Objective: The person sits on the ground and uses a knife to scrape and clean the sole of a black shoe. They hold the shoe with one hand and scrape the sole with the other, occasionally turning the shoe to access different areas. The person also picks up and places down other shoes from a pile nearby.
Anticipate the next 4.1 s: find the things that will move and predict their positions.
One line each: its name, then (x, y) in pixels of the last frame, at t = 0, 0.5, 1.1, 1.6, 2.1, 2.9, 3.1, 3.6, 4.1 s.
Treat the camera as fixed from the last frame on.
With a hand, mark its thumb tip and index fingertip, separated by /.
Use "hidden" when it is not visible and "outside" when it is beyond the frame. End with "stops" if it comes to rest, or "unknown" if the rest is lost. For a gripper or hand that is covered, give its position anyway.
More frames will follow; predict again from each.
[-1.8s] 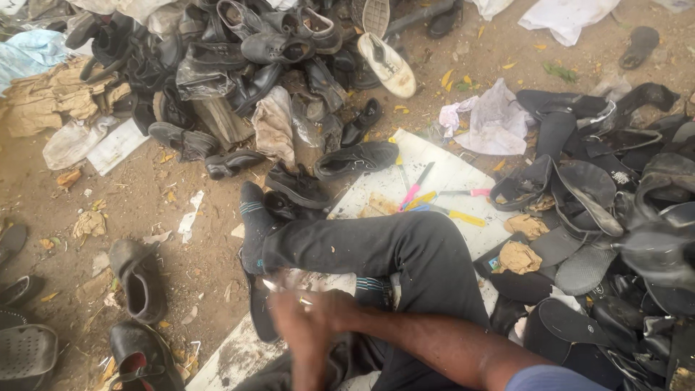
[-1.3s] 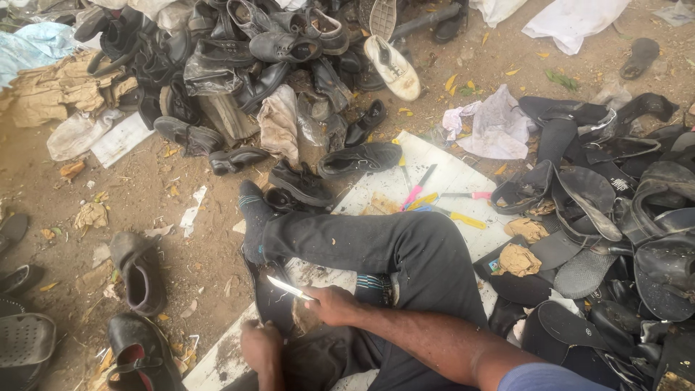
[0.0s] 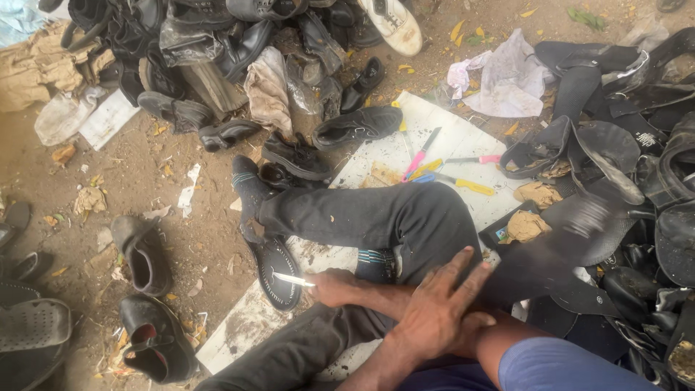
knife with shiny blade: (300, 281) (300, 257) (290, 250) (287, 236) (290, 266) (278, 270) (286, 284) (276, 302) (272, 303)
black insole: (554, 250) hidden hidden hidden hidden hidden hidden (585, 286) (585, 286)
black sole with white stitching: (278, 272) (281, 267) (264, 294) (136, 236) hidden hidden hidden hidden hidden
small black shoe: (295, 157) (295, 157) (295, 157) (295, 157) (295, 157) (263, 176) (211, 277) (245, 280) (237, 284)
left hand: (464, 309)/(456, 268) (278, 288)/(272, 296) (261, 323)/(275, 319) (130, 277)/(123, 262) (271, 153)/(268, 152) (260, 200)/(245, 201) (227, 288)/(216, 297) (248, 312)/(239, 295) (239, 319)/(241, 314)
right hand: (313, 292)/(306, 279) (310, 271)/(308, 259) (305, 267)/(300, 254) (299, 255)/(297, 239) (290, 271)/(287, 263) (292, 279)/(290, 269) (297, 293)/(300, 288) (296, 317)/(292, 305) (290, 314)/(284, 298)

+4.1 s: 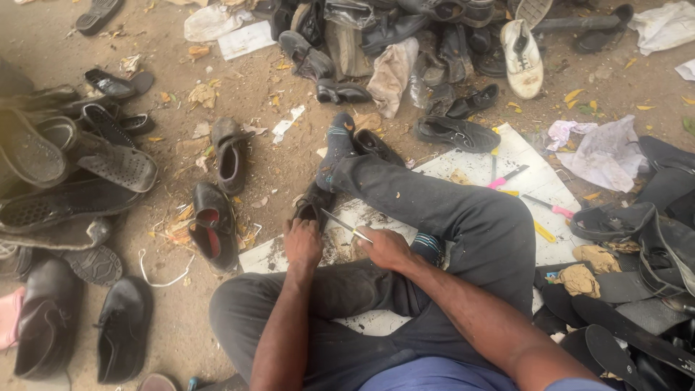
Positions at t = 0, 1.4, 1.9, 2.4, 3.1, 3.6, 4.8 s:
knife with shiny blade: (349, 227) (321, 221) (336, 229) (339, 230) (361, 239) (362, 254) (362, 225)
small black shoe: (312, 206) (307, 213) (310, 213) (313, 208) (333, 211) (341, 213) (332, 218)
left hand: (314, 229)/(315, 227) (312, 226)/(315, 224) (315, 221)/(312, 219) (323, 223)/(320, 220) (345, 219)/(344, 217) (354, 216)/(358, 213) (349, 211)/(348, 212)
right hand: (360, 241)/(358, 228) (335, 235)/(336, 229) (345, 237)/(346, 234) (346, 239)/(349, 247) (361, 249)/(363, 250) (362, 266)/(360, 264) (368, 232)/(367, 236)

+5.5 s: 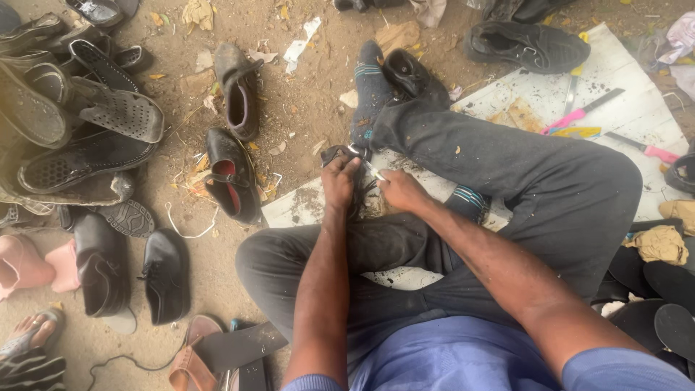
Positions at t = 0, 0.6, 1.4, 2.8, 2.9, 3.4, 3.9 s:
knife with shiny blade: (371, 168) (374, 208) (391, 204) (390, 222) (385, 211) (385, 205) (342, 156)
small black shoe: (345, 174) (341, 171) (352, 168) (355, 174) (355, 171) (335, 195) (341, 191)
left hand: (358, 160)/(361, 160) (345, 164)/(346, 159) (367, 173)/(348, 173) (343, 169)/(347, 172) (341, 167)/(348, 167) (327, 186)/(314, 167) (339, 165)/(332, 163)
right hand: (382, 183)/(385, 183) (382, 223)/(383, 212) (396, 218)/(398, 216) (390, 238)/(395, 234) (383, 224)/(388, 221) (394, 228)/(396, 206) (358, 170)/(354, 156)

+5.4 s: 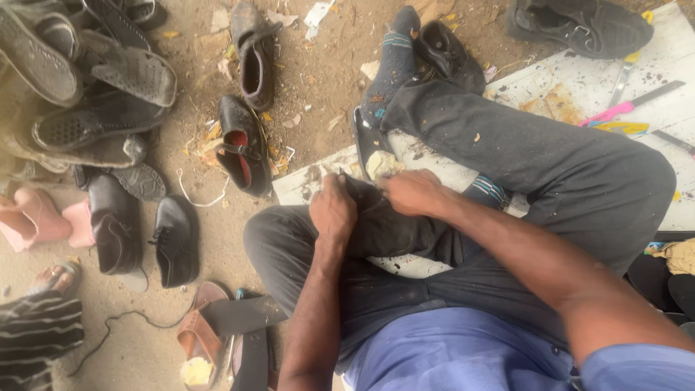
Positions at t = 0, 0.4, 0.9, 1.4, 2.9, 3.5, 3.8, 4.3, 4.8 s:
knife with shiny blade: (376, 184) (419, 183) (413, 185) (403, 180) (409, 135) (401, 151) (403, 156) (400, 197) (348, 169)
small black shoe: (353, 190) (299, 163) (327, 152) (330, 165) hidden hidden hidden hidden hidden
black sole with white stitching: (372, 143) (372, 143) (372, 143) (372, 143) (136, 48) outside hidden hidden hidden
dusty black strap shoe with purple lining: (253, 54) (253, 54) (253, 54) (253, 54) (253, 54) (272, 27) (341, 119) (340, 153) (327, 154)
left hand: (340, 179)/(337, 185) (315, 148)/(291, 141) (358, 156)/(361, 144) (339, 155)/(339, 147) (192, 110)/(198, 104) (271, 86)/(274, 92) (335, 163)/(329, 159) (343, 170)/(341, 167) (340, 177)/(340, 171)
right hand: (392, 196)/(385, 191) (432, 198)/(426, 184) (427, 199)/(423, 187) (417, 196)/(412, 176) (423, 161)/(423, 138) (418, 175)/(417, 157) (414, 176)/(415, 156) (406, 208)/(401, 187) (373, 182)/(367, 170)

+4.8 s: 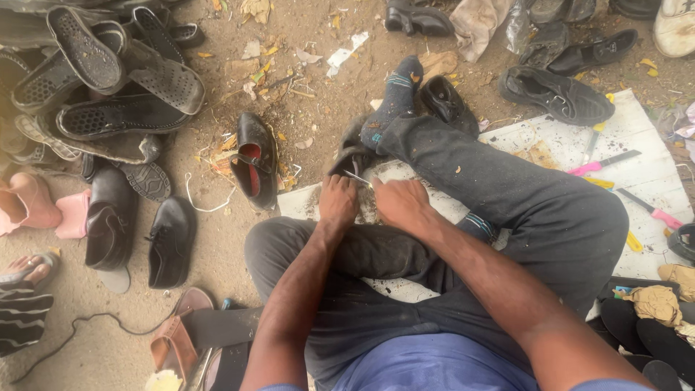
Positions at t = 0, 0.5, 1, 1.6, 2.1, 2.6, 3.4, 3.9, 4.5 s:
knife with shiny blade: (363, 180) (364, 183) (368, 183) (373, 186) (395, 216) (414, 222) (399, 229) (417, 220) (420, 188)
dusty black strap shoe with purple lining: (352, 155) (356, 157) (358, 153) (361, 154) (378, 155) (396, 164) (409, 160) (404, 162) (370, 174)
left hand: (353, 189)/(354, 185) (354, 184)/(354, 185) (353, 178)/(352, 175) (364, 181)/(359, 177) (381, 179)/(380, 177) (400, 173)/(407, 172) (412, 162)/(420, 162) (402, 187)/(403, 193) (398, 161)/(396, 163)
right hand: (384, 194)/(379, 183) (384, 201)/(379, 183) (381, 196)/(379, 188) (376, 198)/(377, 204) (397, 225)/(398, 223) (413, 226)/(410, 221) (393, 231)/(387, 236) (418, 239)/(414, 242) (423, 210)/(427, 209)

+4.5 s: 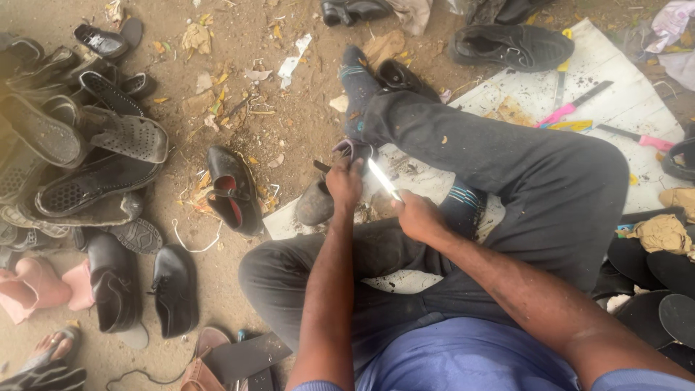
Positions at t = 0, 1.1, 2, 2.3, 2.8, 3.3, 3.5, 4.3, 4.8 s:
knife with shiny blade: (386, 182) (356, 191) (374, 170) (379, 198) (375, 221) (375, 217) (376, 216) (383, 225) (378, 227)
dusty black strap shoe with purple lining: (335, 181) (331, 185) (345, 178) (344, 179) (350, 180) (351, 175) (353, 178) (365, 176) (365, 177)
left hand: (359, 161)/(358, 163) (327, 165)/(330, 160) (361, 172)/(353, 166) (354, 170)/(352, 164) (349, 163)/(346, 157) (375, 196)/(355, 183) (377, 201)/(358, 189) (369, 174)/(363, 161) (363, 173)/(363, 168)
right hand: (394, 204)/(399, 201) (360, 207)/(365, 205) (378, 178)/(382, 180) (384, 207)/(384, 205) (380, 230)/(385, 239) (379, 224)/(384, 234) (380, 223)/(386, 234) (378, 238)/(381, 243) (371, 241)/(375, 238)

